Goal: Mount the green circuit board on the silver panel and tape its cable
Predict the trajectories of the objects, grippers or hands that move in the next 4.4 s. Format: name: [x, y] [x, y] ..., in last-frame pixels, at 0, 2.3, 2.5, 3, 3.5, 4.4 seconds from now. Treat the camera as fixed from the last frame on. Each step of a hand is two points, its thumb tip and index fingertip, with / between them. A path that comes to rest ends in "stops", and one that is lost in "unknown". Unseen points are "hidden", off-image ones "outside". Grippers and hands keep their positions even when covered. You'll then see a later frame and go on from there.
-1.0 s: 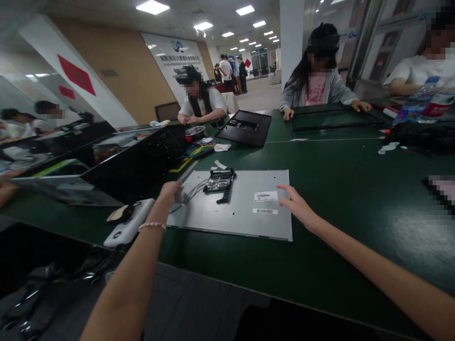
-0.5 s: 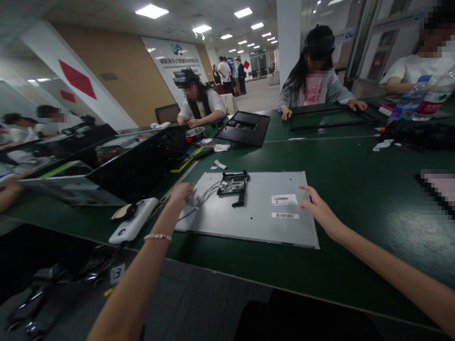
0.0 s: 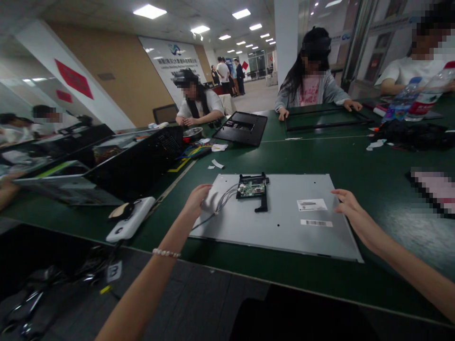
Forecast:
silver metal panel: [274, 212] [339, 218] [335, 212] stops
green circuit board with black bracket and cable: [252, 189] [304, 195] [305, 194] stops

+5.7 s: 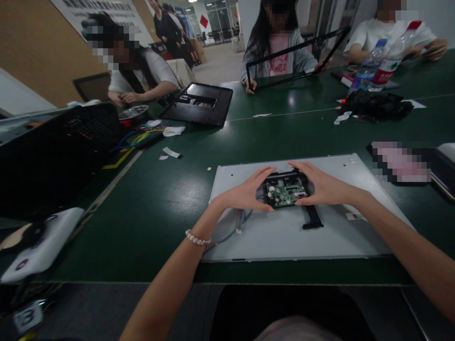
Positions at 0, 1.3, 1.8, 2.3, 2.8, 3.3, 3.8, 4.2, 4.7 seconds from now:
green circuit board with black bracket and cable: [286, 193] [287, 201] [288, 203] [290, 202] [285, 194] [289, 193] [299, 196] [298, 196] [292, 199]
short white tape strip: [164, 157] [164, 157] [164, 157] [183, 154] [204, 151] [229, 147] [249, 156] [268, 165] [291, 175]
left hand: [273, 214]/[277, 168] [277, 223]/[282, 172] [275, 224]/[278, 171] [174, 162]/[173, 157] [164, 159]/[163, 160] [226, 153]/[228, 155] [290, 176]/[291, 178] [293, 177]/[294, 177] [287, 169]/[289, 169]
right hand: [298, 204]/[288, 163] [303, 210]/[291, 168] [303, 182]/[293, 164] [305, 170]/[296, 161] [303, 167]/[295, 159] stops

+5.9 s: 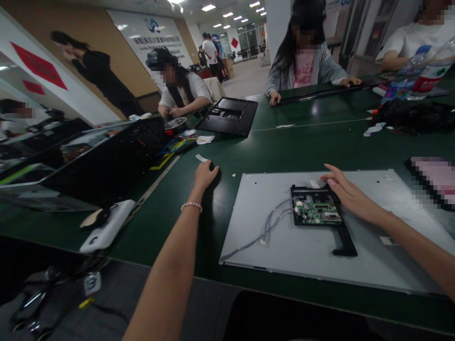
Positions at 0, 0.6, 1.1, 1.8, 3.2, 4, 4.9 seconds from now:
long white tape strip: [202, 158] [225, 176] [269, 208] [270, 210] [274, 213] [274, 214] [277, 217]
left hand: [217, 167]/[213, 162] [214, 161]/[219, 157] [272, 225]/[281, 222] [282, 237]/[293, 237] [273, 226]/[275, 212] [275, 226]/[279, 216] [272, 226]/[272, 209]
right hand: [328, 182]/[323, 166] [326, 187]/[322, 164] [311, 208]/[301, 186] [302, 224]/[288, 217] [294, 236]/[283, 233] [294, 239]/[283, 235] [380, 207]/[366, 188]

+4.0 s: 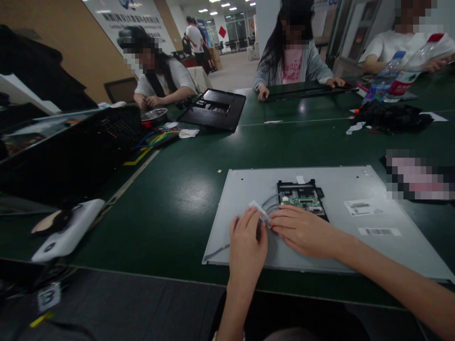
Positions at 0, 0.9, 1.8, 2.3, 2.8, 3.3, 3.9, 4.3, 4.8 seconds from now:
silver metal panel: [311, 216] [311, 216] [311, 216] [307, 223] [279, 222] [255, 218] [221, 210] [206, 205] [196, 203]
green circuit board with black bracket and cable: [301, 203] [301, 203] [301, 203] [296, 212] [263, 209] [239, 205] [204, 200] [189, 199] [179, 196]
short white tape strip: [300, 180] [300, 180] [300, 180] [295, 182] [271, 182] [251, 180] [221, 177] [207, 176] [198, 176]
long white tape strip: [260, 212] [263, 215] [262, 215] [257, 217] [227, 216] [205, 215] [168, 208] [151, 207] [138, 205]
left hand: [261, 225]/[265, 214] [258, 224]/[258, 207] [231, 238]/[219, 219] [225, 237]/[217, 220] [228, 264]/[223, 248] [225, 261]/[222, 247] [191, 247]/[187, 235] [191, 247]/[181, 235] [192, 248]/[183, 236]
right hand: [280, 237]/[269, 233] [360, 202]/[348, 184] [417, 217]/[408, 204] [415, 219]/[404, 210] [366, 223]/[356, 214] [322, 233]/[315, 217] [279, 232]/[276, 201] [257, 235]/[253, 205] [239, 252]/[236, 215]

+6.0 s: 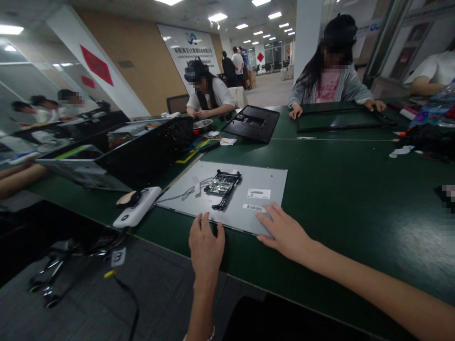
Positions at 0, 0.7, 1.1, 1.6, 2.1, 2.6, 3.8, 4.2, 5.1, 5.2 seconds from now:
green circuit board with black bracket and cable: [221, 185] [223, 185] [223, 185] [220, 176] [218, 173] [219, 172] [214, 174] stops
left hand: [218, 222]/[210, 212] [219, 223]/[206, 214] [228, 203]/[220, 186] [228, 181]/[225, 172] [220, 173]/[215, 167] [224, 176]/[219, 166] [196, 183]/[193, 177] [190, 171]/[191, 173] [186, 176]/[185, 173] [187, 178]/[185, 175]

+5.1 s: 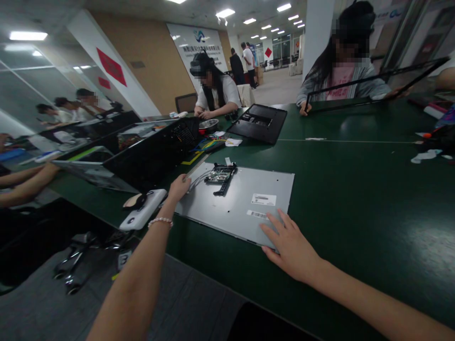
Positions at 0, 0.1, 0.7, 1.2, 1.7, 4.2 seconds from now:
silver metal panel: [236, 198] [237, 198] [237, 200] [240, 205] [245, 211] [353, 253]
green circuit board with black bracket and cable: [220, 176] [220, 177] [219, 177] [222, 180] [227, 183] [308, 206]
left hand: [191, 178]/[189, 175] [192, 180]/[190, 177] [189, 177]/[189, 179] [191, 179]/[190, 181] [191, 181]/[191, 182] [260, 217]/[264, 208]
right hand: [264, 248]/[260, 227] [264, 248]/[261, 226] [276, 226]/[282, 204] [278, 226]/[279, 206] [291, 227]/[292, 209] outside

